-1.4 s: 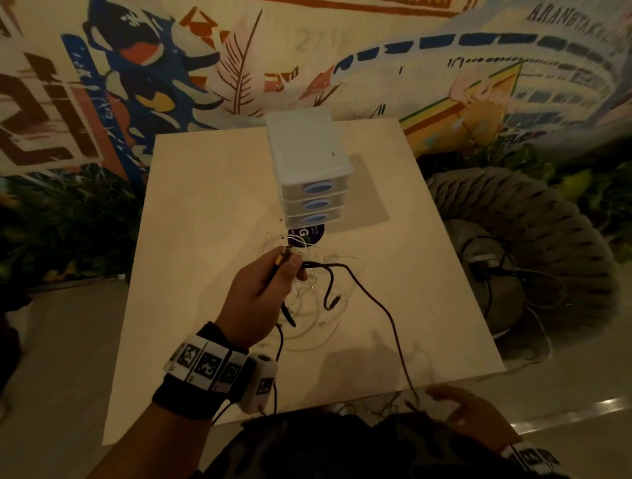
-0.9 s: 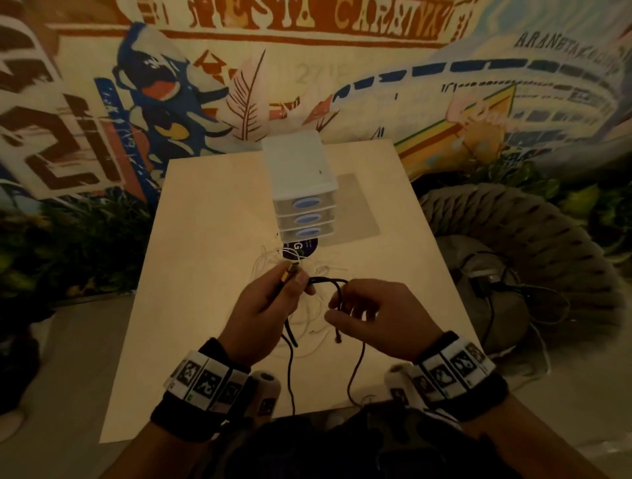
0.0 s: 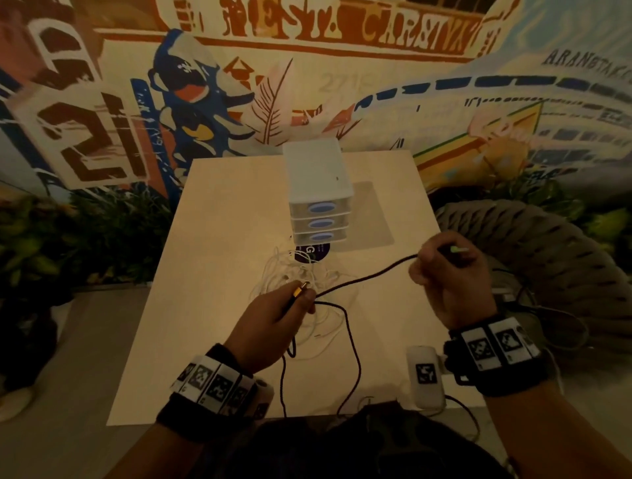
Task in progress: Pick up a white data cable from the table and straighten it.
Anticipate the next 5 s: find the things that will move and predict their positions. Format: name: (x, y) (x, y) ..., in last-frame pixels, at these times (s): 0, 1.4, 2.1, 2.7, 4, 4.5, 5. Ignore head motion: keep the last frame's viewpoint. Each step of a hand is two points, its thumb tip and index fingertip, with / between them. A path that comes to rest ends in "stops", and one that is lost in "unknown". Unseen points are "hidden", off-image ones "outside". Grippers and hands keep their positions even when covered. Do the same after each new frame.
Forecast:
black cable bundle: (331, 298) (297, 313) (310, 341) (288, 353) (216, 336) (236, 336) (255, 342)
white data cable: (321, 341) (321, 341) (321, 341) (321, 341) (296, 283) (308, 261) (304, 234)
left hand: (310, 290)/(311, 312) (257, 230)/(274, 252) (279, 233)/(302, 258) (214, 237)/(226, 263) (226, 264)/(225, 291) (247, 265)/(245, 288) (265, 256)/(282, 261)
right hand: (425, 251)/(425, 253) (363, 354)/(366, 377) (278, 304)/(282, 321) (353, 409)/(370, 429) (326, 274)/(326, 280) (355, 257)/(354, 259) (364, 242)/(363, 241)

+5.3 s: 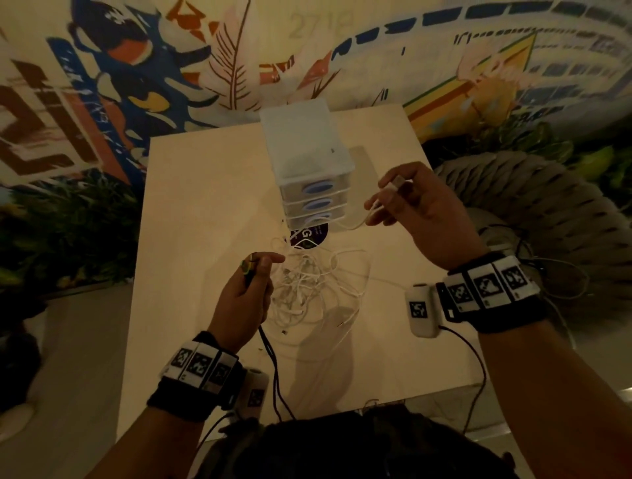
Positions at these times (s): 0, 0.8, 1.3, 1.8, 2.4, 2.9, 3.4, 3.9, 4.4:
black cable bundle: (274, 365) (269, 353) (259, 364) (251, 356) (217, 347) (243, 354) (269, 348) (254, 347) (236, 352)
white data cable: (341, 229) (296, 212) (262, 236) (238, 274) (234, 273) (267, 271) (268, 277) (255, 270) (230, 243)
left hand: (263, 258)/(282, 260) (273, 228)/(292, 209) (284, 241)/(273, 226) (216, 216)/(239, 241) (119, 206)/(161, 227) (207, 217)/(228, 234) (273, 240)/(282, 213) (207, 209)/(230, 223) (157, 218)/(184, 225)
right hand: (385, 188)/(384, 186) (319, 144)/(318, 132) (265, 193)/(267, 182) (252, 289)/(238, 263) (312, 323)/(313, 323) (338, 232)/(327, 234) (284, 227)/(279, 237) (297, 277)/(301, 278) (299, 237)/(303, 244)

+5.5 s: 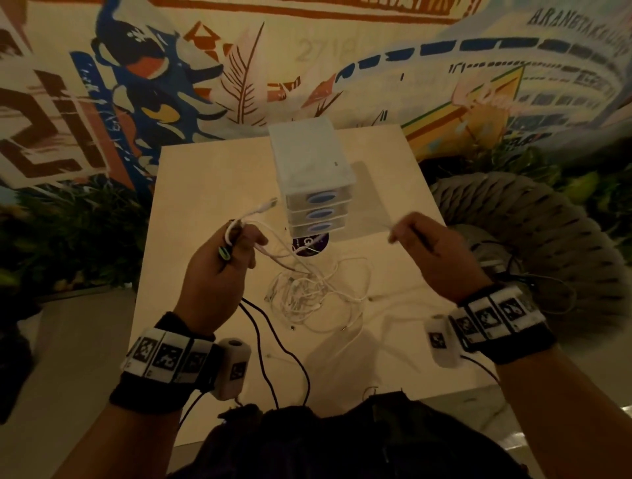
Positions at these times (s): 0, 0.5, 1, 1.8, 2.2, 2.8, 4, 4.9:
black cable bundle: (265, 336) (282, 347) (267, 343) (275, 339) (286, 352) (305, 349) (304, 365) (294, 347)
white data cable: (316, 252) (381, 319) (426, 296) (308, 341) (304, 336) (323, 264) (300, 286) (301, 322)
left hand: (248, 230)/(263, 244) (296, 281)/(313, 278) (277, 268)/(290, 268) (276, 229)/(292, 262) (307, 250)/(311, 282) (305, 252)/(334, 271) (287, 247)/(302, 275) (237, 274)/(240, 279)
right hand: (400, 226)/(395, 240) (437, 358)/(433, 372) (498, 344)/(484, 347) unknown

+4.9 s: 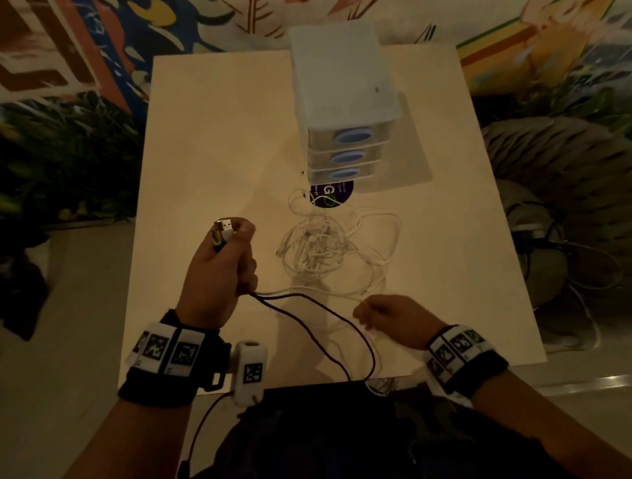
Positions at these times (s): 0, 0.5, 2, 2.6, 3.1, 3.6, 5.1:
black cable bundle: (311, 321) (283, 350) (267, 373) (290, 356) (307, 358) (309, 339) (285, 328)
white data cable: (321, 292) (340, 316) (328, 334) (346, 316) (358, 308) (337, 308) (338, 298)
white data cable: (318, 252) (318, 252) (317, 260) (334, 247) (350, 278) (339, 274) (309, 218)
tangle of white cables: (318, 245) (318, 245) (318, 245) (318, 245) (318, 245) (318, 245) (337, 242)
left hand: (245, 229)/(249, 236) (279, 256)/(286, 266) (255, 296)/(261, 305) (288, 263)/(297, 261) (325, 268)/(340, 265) (312, 246)/(322, 260) (269, 236)/(280, 231)
right hand: (356, 310)/(355, 319) (400, 294)/(381, 270) (334, 273)/(335, 268) (361, 252)/(360, 244) (368, 290)/(368, 280) (358, 272)/(353, 277) (342, 208)/(338, 215)

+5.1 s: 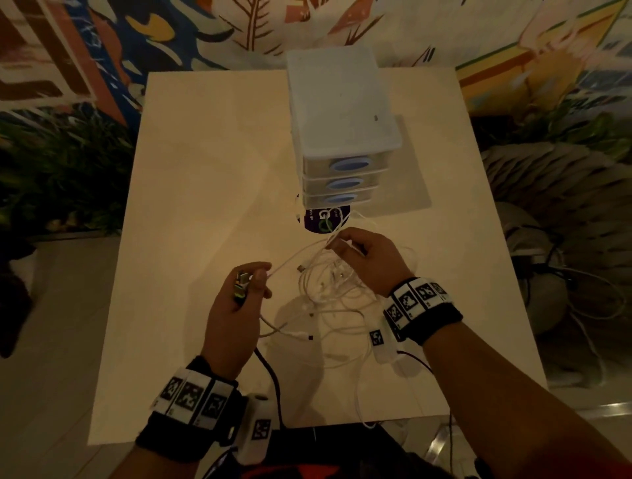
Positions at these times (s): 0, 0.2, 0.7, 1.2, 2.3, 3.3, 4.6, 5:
black cable bundle: (272, 375) (264, 374) (288, 381) (285, 383) (293, 387) (304, 385) (296, 415) (281, 417)
white data cable: (331, 341) (334, 365) (345, 368) (363, 364) (377, 359) (369, 354) (374, 353) (360, 356)
white data cable: (301, 252) (305, 250) (319, 248) (337, 257) (326, 270) (341, 275) (332, 268) (321, 290)
tangle of white cables: (331, 277) (335, 274) (335, 287) (354, 280) (342, 277) (339, 260) (356, 276) (373, 295)
left hand: (257, 271)/(270, 265) (243, 269)/(247, 254) (312, 280)/(319, 257) (300, 273)/(303, 251) (296, 269)/(311, 268) (334, 285)/(334, 295) (304, 302)/(279, 334) (267, 279)/(282, 303)
right hand: (336, 240)/(332, 246) (343, 235)/(334, 241) (325, 246)/(323, 253) (379, 218)/(368, 235) (366, 250)/(360, 257) (348, 264)/(344, 254) (371, 203)/(361, 212) (400, 231)/(390, 255)

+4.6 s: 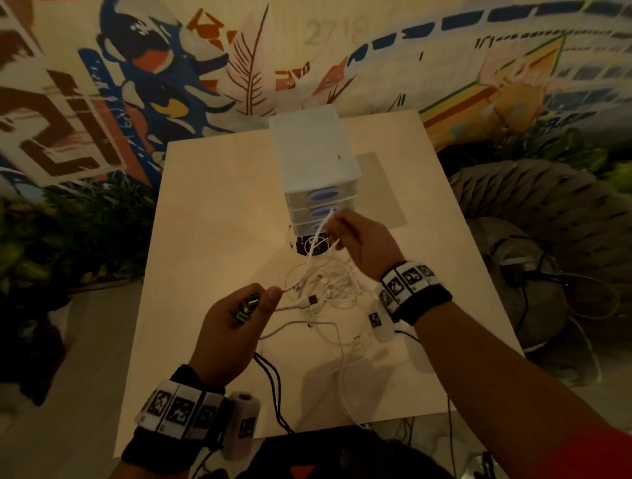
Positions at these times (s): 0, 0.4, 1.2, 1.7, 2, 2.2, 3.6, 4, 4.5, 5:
black cable bundle: (274, 380) (264, 386) (310, 359) (323, 384) (324, 430) (331, 443) (363, 417) (351, 398) (305, 346) (291, 343)
white data cable: (334, 331) (326, 337) (349, 395) (343, 421) (374, 427) (378, 437) (381, 418) (342, 381) (310, 350) (295, 345)
white data cable: (304, 272) (292, 285) (369, 350) (368, 377) (354, 423) (361, 464) (395, 418) (350, 382) (314, 353) (300, 345)
tangle of white cables: (331, 281) (342, 288) (342, 288) (342, 288) (342, 288) (342, 288) (342, 288) (342, 288) (342, 288) (317, 283)
left hand: (275, 292)/(261, 322) (249, 279)/(263, 299) (292, 258)/(286, 234) (283, 255)/(300, 292) (340, 306)/(313, 326) (357, 341)/(334, 339) (328, 306)/(352, 301) (321, 287)/(333, 281) (266, 263)/(283, 276) (261, 268)/(275, 284)
right hand: (335, 221)/(330, 229) (347, 236)/(343, 255) (432, 405)/(425, 418) (422, 422)/(435, 449) (444, 454)/(442, 458) (441, 433)/(426, 411) (444, 433)/(421, 369) (284, 346)/(296, 356) (292, 302)/(285, 318) (317, 278)/(326, 280)

